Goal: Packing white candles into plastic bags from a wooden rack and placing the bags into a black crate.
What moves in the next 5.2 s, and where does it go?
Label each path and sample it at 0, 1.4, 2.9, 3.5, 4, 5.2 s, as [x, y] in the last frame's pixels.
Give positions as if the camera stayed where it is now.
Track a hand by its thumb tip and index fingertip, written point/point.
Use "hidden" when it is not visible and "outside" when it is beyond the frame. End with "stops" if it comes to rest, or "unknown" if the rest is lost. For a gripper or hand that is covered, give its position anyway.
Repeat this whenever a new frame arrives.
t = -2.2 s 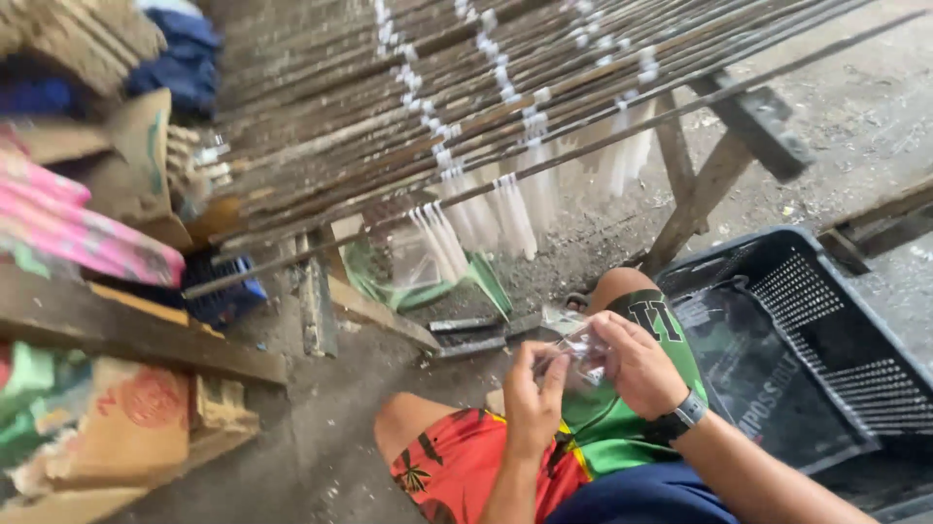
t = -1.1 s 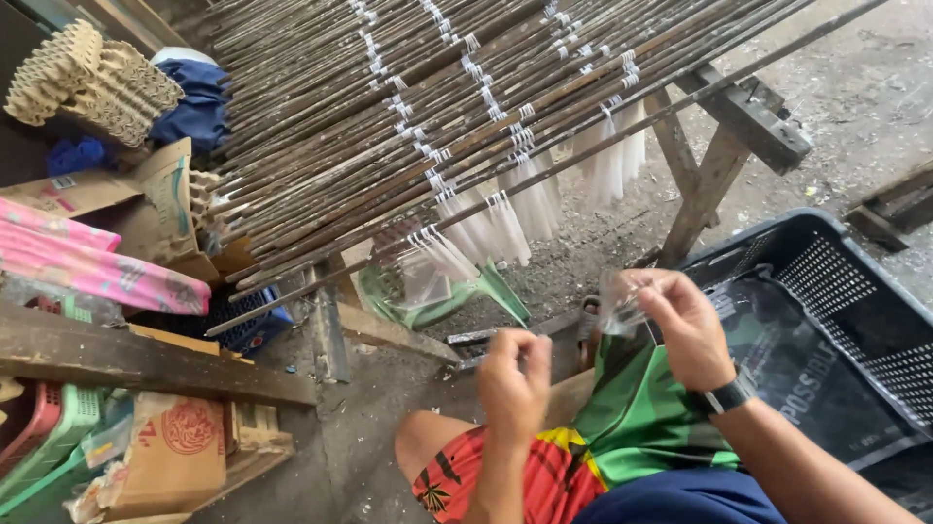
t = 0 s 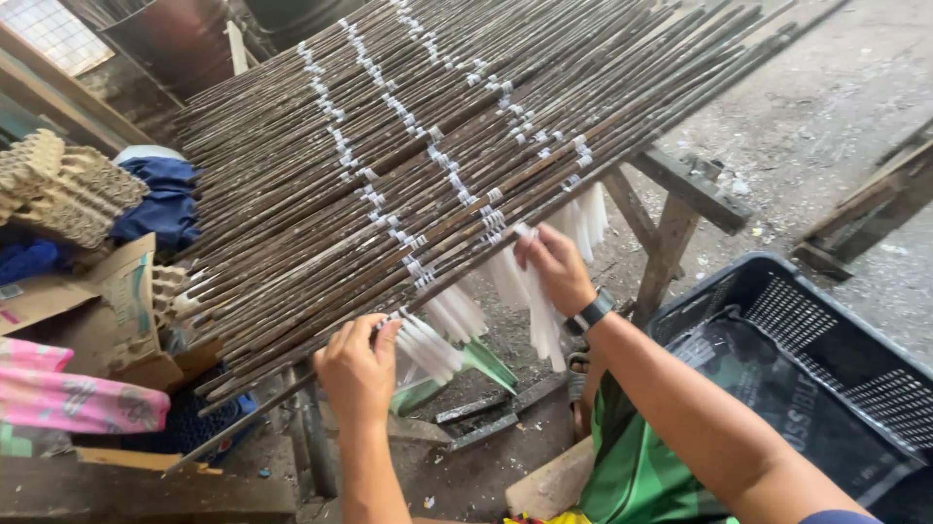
clear plastic bag: hidden hidden [581, 441] [617, 385] [609, 367] [652, 424]
bunch of white candles: [542, 309] [663, 385] [529, 388] [624, 464] [623, 460] [660, 425]
long thin wooden rod: [503, 243] [472, 261] [472, 261] [472, 261] hidden hidden
left hand: [399, 324]/[386, 322] [695, 430]/[653, 372] [567, 432]/[563, 425] [649, 505]/[656, 493] [635, 476]/[650, 484] [657, 432]/[629, 406]
right hand: [526, 237]/[517, 249] [660, 304]/[643, 303] [589, 427]/[586, 415] [633, 367]/[616, 371] [643, 435]/[617, 420] [675, 392]/[655, 385]

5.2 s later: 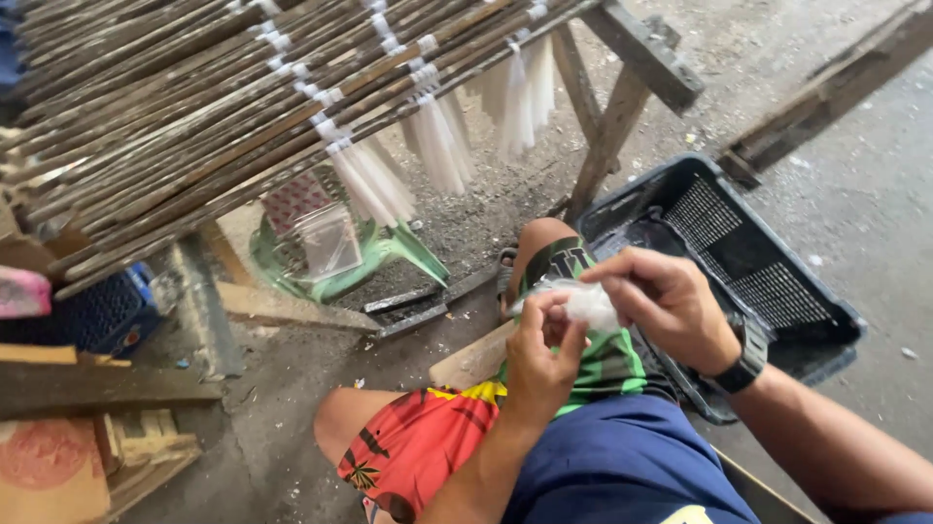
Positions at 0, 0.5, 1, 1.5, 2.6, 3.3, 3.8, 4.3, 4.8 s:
clear plastic bag: [580, 306] [634, 261] [603, 260] [675, 231] [626, 280] [631, 267] hidden hidden hidden
bunch of white candles: [588, 307] [633, 280] [607, 263] [676, 234] [624, 280] [630, 269] hidden hidden hidden
left hand: [583, 314]/[559, 291] [602, 232]/[600, 243] [592, 236]/[581, 217] [671, 216]/[659, 193] [694, 210]/[669, 219] [683, 218]/[673, 220] [618, 293]/[616, 279] [504, 376]/[492, 355] [400, 365]/[393, 365]
right hand: [608, 273]/[588, 267] [686, 240]/[618, 222] [604, 274]/[596, 256] [644, 260]/[641, 254] [629, 297]/[633, 302] [634, 297]/[631, 303] [632, 277]/[631, 273] [536, 305]/[533, 261] [361, 324]/[361, 318]

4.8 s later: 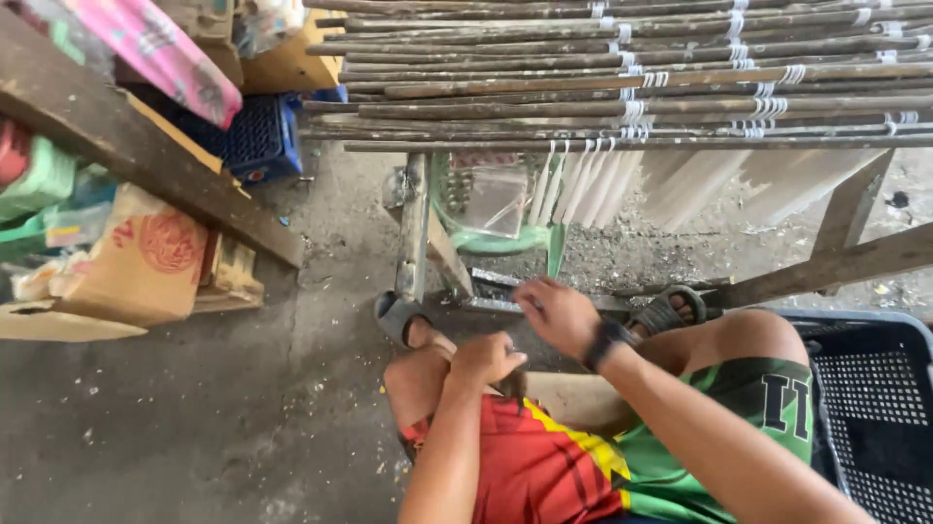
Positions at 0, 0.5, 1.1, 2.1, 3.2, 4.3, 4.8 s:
clear plastic bag: hidden hidden hidden [624, 398] [811, 422] [769, 299] [793, 268]
bunch of white candles: [571, 186] [571, 186] [571, 186] [571, 186] [571, 186] [565, 280] [561, 273]
long thin wooden rod: [656, 143] [656, 143] [656, 143] [656, 143] [656, 143] [693, 189] [727, 178]
left hand: [522, 354]/[509, 347] [520, 325]/[514, 316] [530, 314]/[523, 306] [541, 398]/[554, 350] [560, 226]/[538, 201] [600, 288]/[608, 243] [621, 284]/[618, 275]
right hand: [519, 300]/[519, 292] [503, 203]/[501, 188] [502, 175]/[503, 164] [668, 400]/[637, 394] [853, 438]/[859, 429] [742, 258]/[757, 250] [785, 243]/[799, 236]

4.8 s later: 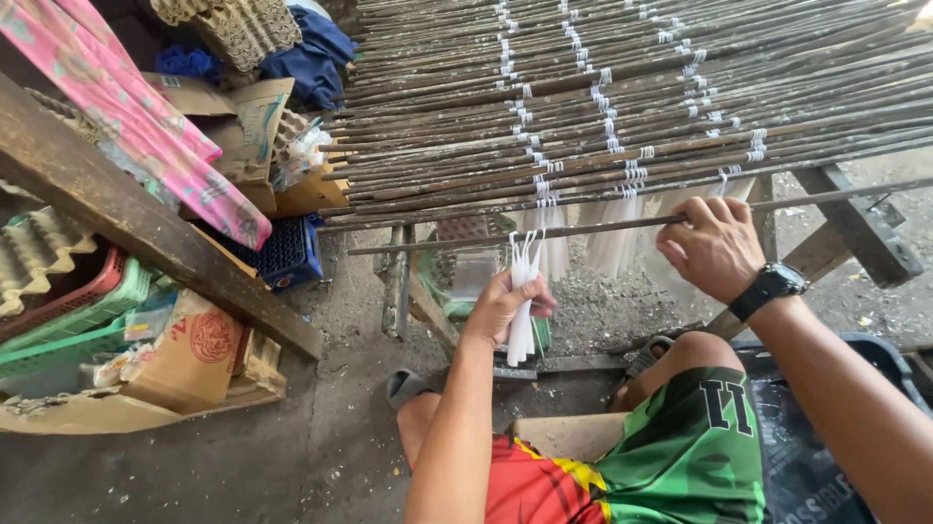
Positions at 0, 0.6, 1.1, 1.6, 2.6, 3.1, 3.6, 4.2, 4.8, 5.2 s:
clear plastic bag: [671, 262] [697, 230] [713, 241] [743, 265] [893, 362] hidden hidden hidden [608, 500] [662, 502]
bunch of white candles: [522, 303] [565, 307] [569, 327] [587, 362] [627, 427] [592, 415] [323, 464] outside [344, 498] [329, 497]
long thin wooden rod: [649, 221] [656, 208] [664, 221] [693, 240] [744, 311] hidden hidden [659, 352] [270, 355] [263, 320]
left hand: [543, 285]/[543, 282] [570, 291]/[598, 265] [580, 320]/[605, 282] [583, 355]/[621, 315] [629, 414]/[664, 393] [605, 418]/[619, 407] [322, 450]/[328, 444] [495, 523]/[474, 511] [377, 502]/[377, 501] unknown
right hand: [659, 245]/[668, 239] [698, 230]/[705, 224] [715, 240]/[723, 236] [762, 257]/[773, 254] [891, 335]/[897, 334] unknown

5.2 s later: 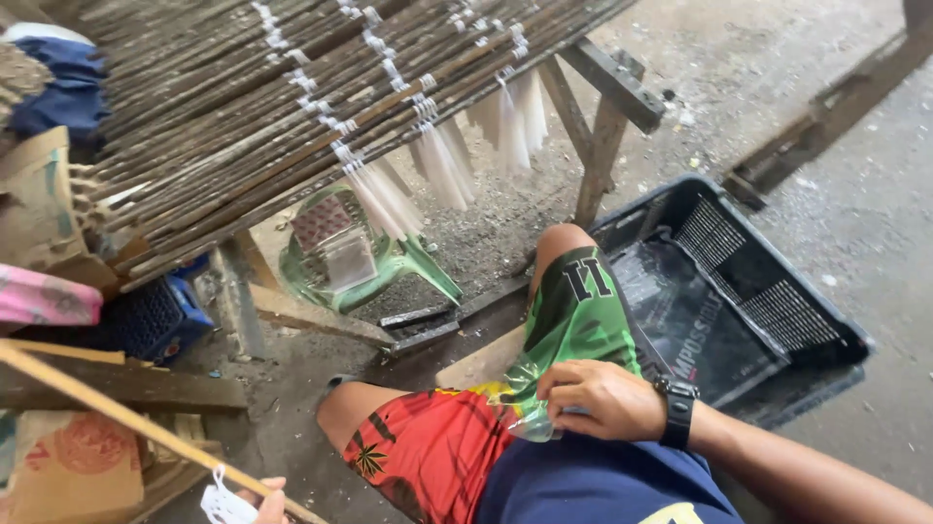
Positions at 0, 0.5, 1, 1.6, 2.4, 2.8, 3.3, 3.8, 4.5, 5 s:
clear plastic bag: [531, 410] [536, 358] [518, 331] [506, 332] [463, 312] [464, 282] [490, 300] [479, 340] [481, 337] [502, 363]
bunch of white candles: outside outside outside [464, 372] [476, 424] [466, 399] [472, 396] [468, 404] [493, 387] [509, 391]
long thin wooden rod: [114, 417] [72, 375] [307, 506] stops
right hand: [549, 418]/[556, 420] [564, 342]/[570, 346] [526, 331]/[529, 333] [497, 366]/[493, 367] [472, 332]/[468, 324] [443, 356]/[440, 356] [446, 339]/[444, 339] [466, 315]/[467, 318] [478, 332]/[476, 340] [499, 402]/[499, 401]

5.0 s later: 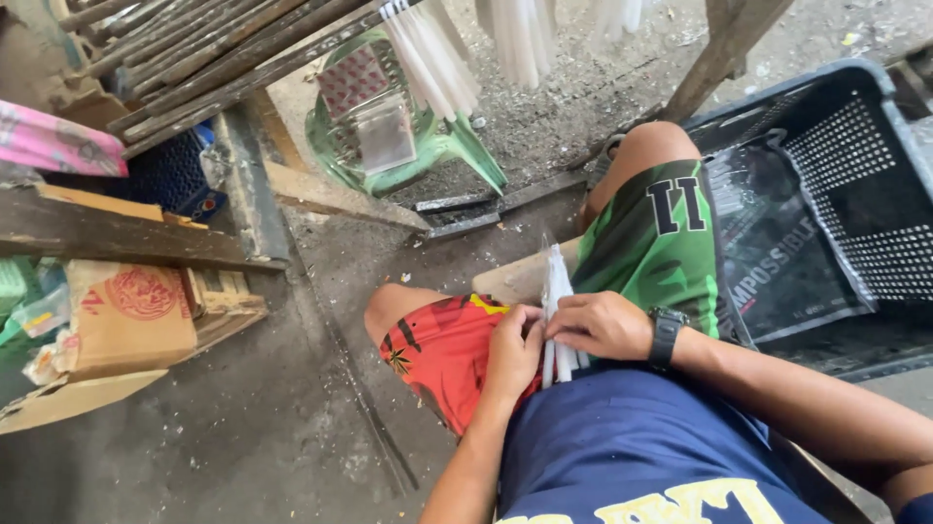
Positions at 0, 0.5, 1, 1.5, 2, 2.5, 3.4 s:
clear plastic bag: [558, 291] [554, 295] [537, 287] [571, 189] [582, 214] [752, 140] [748, 229]
bunch of white candles: [561, 323] [555, 324] [537, 288] [572, 192] [585, 230] [738, 162] [742, 233]
left hand: [544, 322]/[545, 316] [539, 330]/[536, 328] [518, 297]/[517, 306] [540, 200]/[537, 214] [577, 212]/[555, 192] [683, 154]/[662, 101] [781, 191]/[761, 191]
right hand: [551, 338]/[550, 335] [558, 345]/[558, 343] [563, 268]/[558, 264] [656, 123]/[602, 117] [587, 241]/[577, 215] [720, 176]/[723, 150] [751, 228]/[751, 230]

